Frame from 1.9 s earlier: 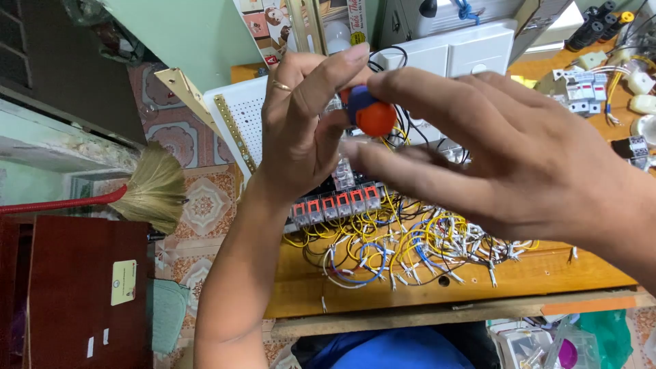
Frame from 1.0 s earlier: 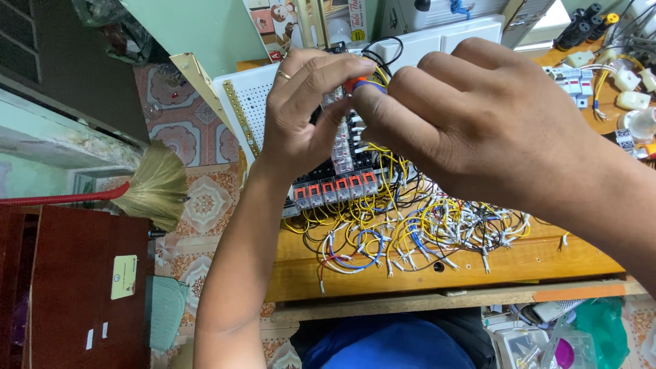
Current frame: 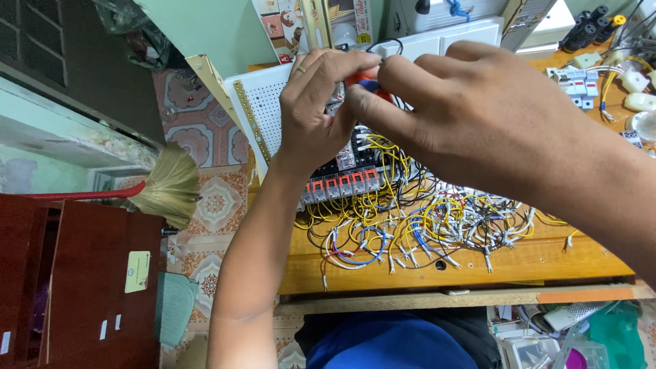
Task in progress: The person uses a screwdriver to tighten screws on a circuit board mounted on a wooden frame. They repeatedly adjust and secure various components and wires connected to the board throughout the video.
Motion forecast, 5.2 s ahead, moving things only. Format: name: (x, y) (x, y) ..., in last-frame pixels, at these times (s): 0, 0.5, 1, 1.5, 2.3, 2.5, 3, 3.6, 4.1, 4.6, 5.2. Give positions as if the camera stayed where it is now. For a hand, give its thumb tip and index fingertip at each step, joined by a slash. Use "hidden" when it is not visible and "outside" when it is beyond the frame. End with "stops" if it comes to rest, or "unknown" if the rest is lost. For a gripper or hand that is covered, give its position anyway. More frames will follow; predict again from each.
orange and blue screwdriver: (362, 82) (354, 104) (363, 87) (536, 201) (529, 298) (506, 298) (486, 303) (484, 292) (477, 196) (372, 106) (369, 106)
yellow wire with white ferrule: (375, 62) (375, 62) (375, 62) (379, 70) (387, 55) (386, 54) (387, 55) (382, 51) stops
left hand: (372, 84)/(373, 62) (363, 86)/(369, 69) (337, 85)/(339, 32) (370, 66)/(369, 50) (371, 40)/(370, 39) (369, 41)/(365, 41) (369, 41)/(363, 43) (367, 32)/(362, 31) (368, 31)/(362, 40) stops
right hand: (406, 107)/(363, 92) (351, 115)/(369, 80) (365, 111)/(360, 76) (591, 229)/(587, 195) (579, 311)/(554, 296) (553, 306)/(531, 291) (529, 307)/(510, 295) (530, 295)/(507, 282) (494, 223)/(521, 187) (373, 122)/(389, 84) (366, 115)/(395, 113)

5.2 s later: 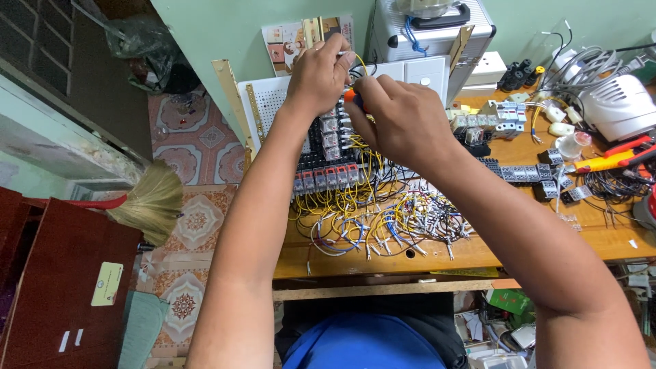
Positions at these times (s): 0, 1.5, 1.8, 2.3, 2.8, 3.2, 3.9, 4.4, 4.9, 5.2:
orange and blue screwdriver: (351, 95) hidden hidden (355, 108) (343, 106) (347, 105) (345, 104) (365, 101) (365, 97) (362, 103)
left hand: (353, 53)/(346, 58) (349, 54)/(344, 59) (351, 55)/(343, 60) (354, 76)/(356, 71) (342, 85)/(355, 95) (346, 87)/(367, 89) (340, 83)/(367, 86) (343, 86)/(355, 86) (346, 80)/(361, 83) (359, 69)/(363, 72)
right hand: (349, 102)/(369, 101) (358, 103)/(350, 95) (364, 109)/(349, 96) (343, 116)/(346, 111) (353, 117)/(336, 111) (352, 121)/(341, 106) (359, 117)/(338, 108) (344, 108)/(352, 106) (350, 107)/(347, 100) (337, 115)/(347, 108)

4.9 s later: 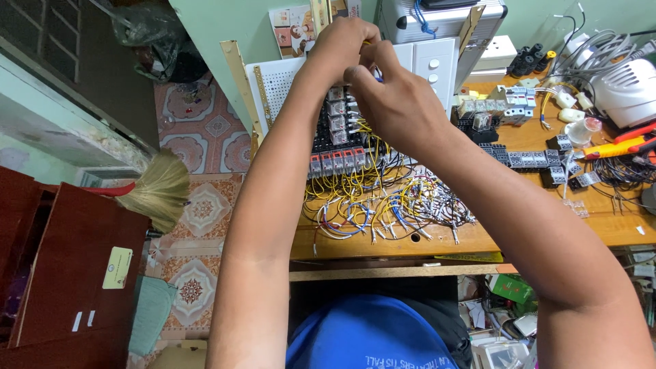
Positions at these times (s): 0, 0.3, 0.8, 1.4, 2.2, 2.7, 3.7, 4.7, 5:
orange and blue screwdriver: (375, 75) (372, 81) (372, 83) (359, 84) (366, 95) (368, 95) hidden hidden hidden
yellow wire with white ferrule: (370, 41) (370, 43) hidden hidden (371, 65) (372, 64) (365, 57) hidden hidden
left hand: (355, 61)/(370, 63) (368, 50)/(372, 52) (352, 67)/(363, 55) (346, 75)/(355, 70) (349, 57)/(358, 60) (352, 68)/(358, 61) (351, 70)/(357, 71) (352, 55)/(354, 55) (351, 57)/(354, 49)
right hand: (360, 85)/(357, 77) (347, 93)/(357, 85) (369, 100)/(347, 79) (364, 99)/(353, 92) (370, 105)/(358, 104) (370, 106)/(361, 104) (356, 96)/(365, 85) (346, 83)/(345, 70) (345, 87)/(345, 73)

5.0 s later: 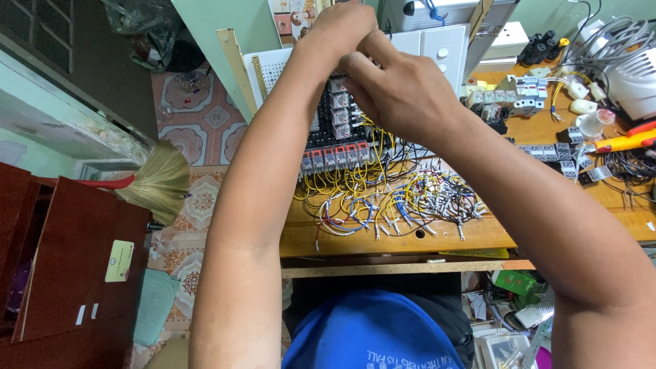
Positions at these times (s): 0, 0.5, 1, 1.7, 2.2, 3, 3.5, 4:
left hand: (355, 46)/(358, 37) (351, 63)/(363, 59) (352, 56)/(353, 52) (358, 55)/(355, 39) (369, 5)/(351, 9) (367, 215)/(363, 206) stops
right hand: (349, 80)/(349, 65) (357, 88)/(341, 75) (370, 94)/(345, 67) (381, 82)/(354, 63) (371, 72)/(374, 63) (354, 82)/(371, 67) (354, 77)/(368, 60) (364, 72)/(364, 55)

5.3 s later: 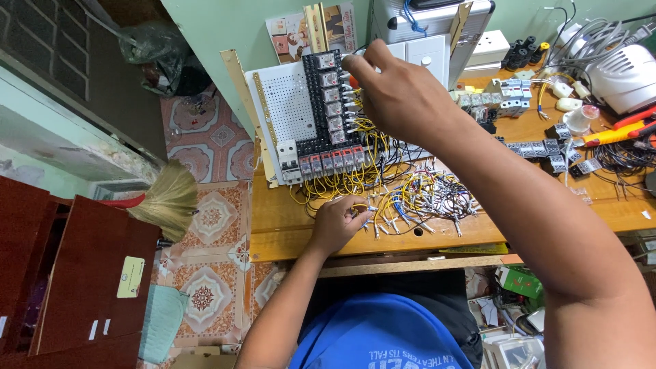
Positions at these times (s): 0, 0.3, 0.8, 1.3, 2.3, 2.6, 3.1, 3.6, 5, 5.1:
right hand: (366, 91)/(355, 66) (351, 81)/(358, 65) (359, 89)/(351, 51) (360, 93)/(342, 47) (344, 85)/(358, 49) (350, 80)/(345, 44) (344, 83)/(352, 46) (350, 82)/(357, 57) (349, 94)/(359, 87) (350, 93)/(361, 86)

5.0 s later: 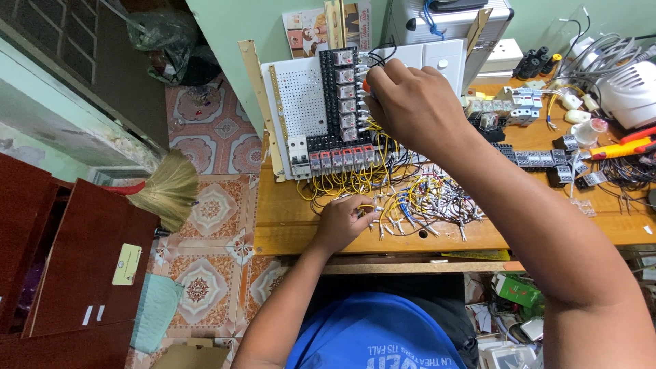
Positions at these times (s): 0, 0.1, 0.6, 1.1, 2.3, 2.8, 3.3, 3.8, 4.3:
orange and blue screwdriver: (367, 86) (368, 87) (367, 88) (381, 102) (492, 212) (485, 213) stops
left hand: (377, 215)/(372, 209) (377, 215)/(372, 209) (376, 214)/(372, 208) (371, 211)/(370, 199) (346, 137)/(322, 90) (358, 136)/(323, 88) (361, 132)/(323, 93) (369, 140)/(323, 94) (353, 136)/(319, 93)
right hand: (368, 92)/(378, 85) (369, 90)/(380, 84) (364, 92)/(382, 87) (373, 113)/(395, 103) (523, 210)/(512, 208) (513, 211)/(505, 206) (510, 211)/(502, 207) stops

